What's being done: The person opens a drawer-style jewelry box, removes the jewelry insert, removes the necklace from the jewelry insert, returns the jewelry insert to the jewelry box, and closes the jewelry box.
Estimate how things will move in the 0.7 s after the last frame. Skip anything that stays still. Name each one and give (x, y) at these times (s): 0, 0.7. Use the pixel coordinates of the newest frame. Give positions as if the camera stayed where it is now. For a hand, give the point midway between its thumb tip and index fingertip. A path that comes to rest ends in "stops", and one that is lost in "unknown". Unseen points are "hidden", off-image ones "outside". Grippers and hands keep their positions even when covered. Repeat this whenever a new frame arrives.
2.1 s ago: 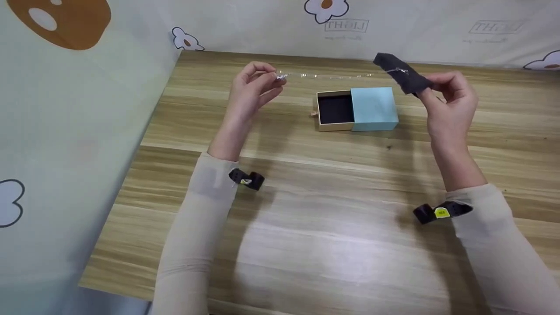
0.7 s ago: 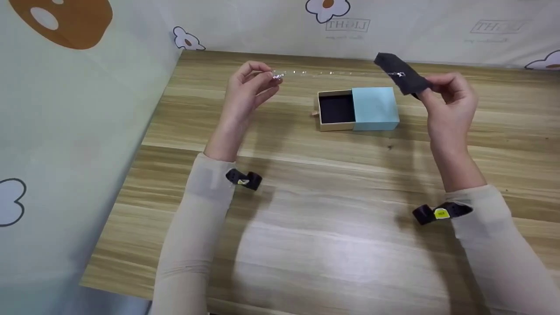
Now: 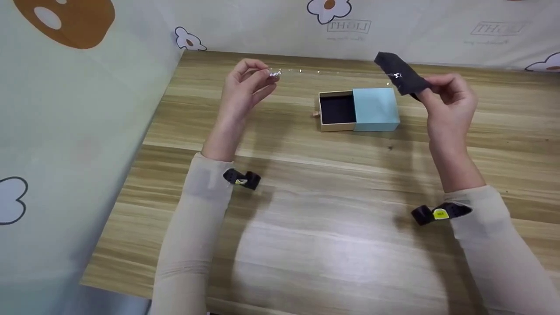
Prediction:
silver pendant necklace: (310, 73) (253, 63)
left hand: (263, 73) (238, 63)

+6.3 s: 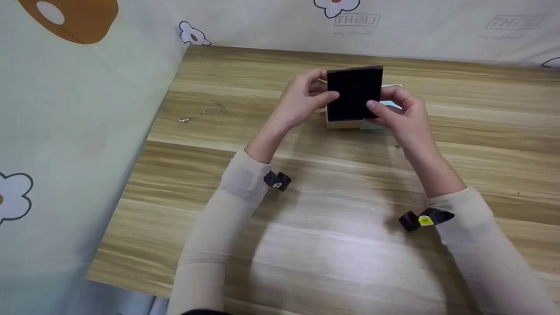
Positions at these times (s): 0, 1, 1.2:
black foam jewelry insert: (353, 93) (338, 98) (339, 99)
left hand: (334, 92) (319, 89) (319, 85)
right hand: (367, 101) (370, 111) (371, 114)

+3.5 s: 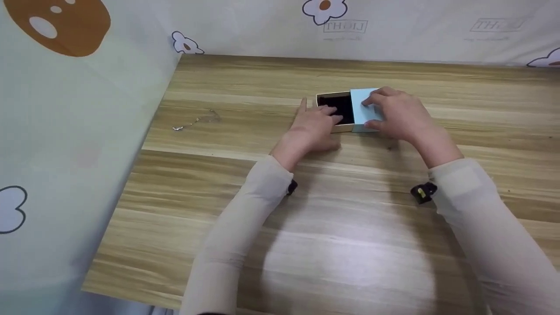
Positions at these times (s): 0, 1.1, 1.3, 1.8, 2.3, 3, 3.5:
black foam jewelry insert: (337, 108) (337, 110) (337, 110) (338, 109) (347, 107) (349, 104) hidden
tan jewelry box drawer: (335, 112) (335, 112) (335, 112) (340, 110) (349, 110) (350, 110) hidden
left hand: (337, 133) (321, 127) (324, 121) (322, 109) (340, 108) (346, 107) (354, 105)

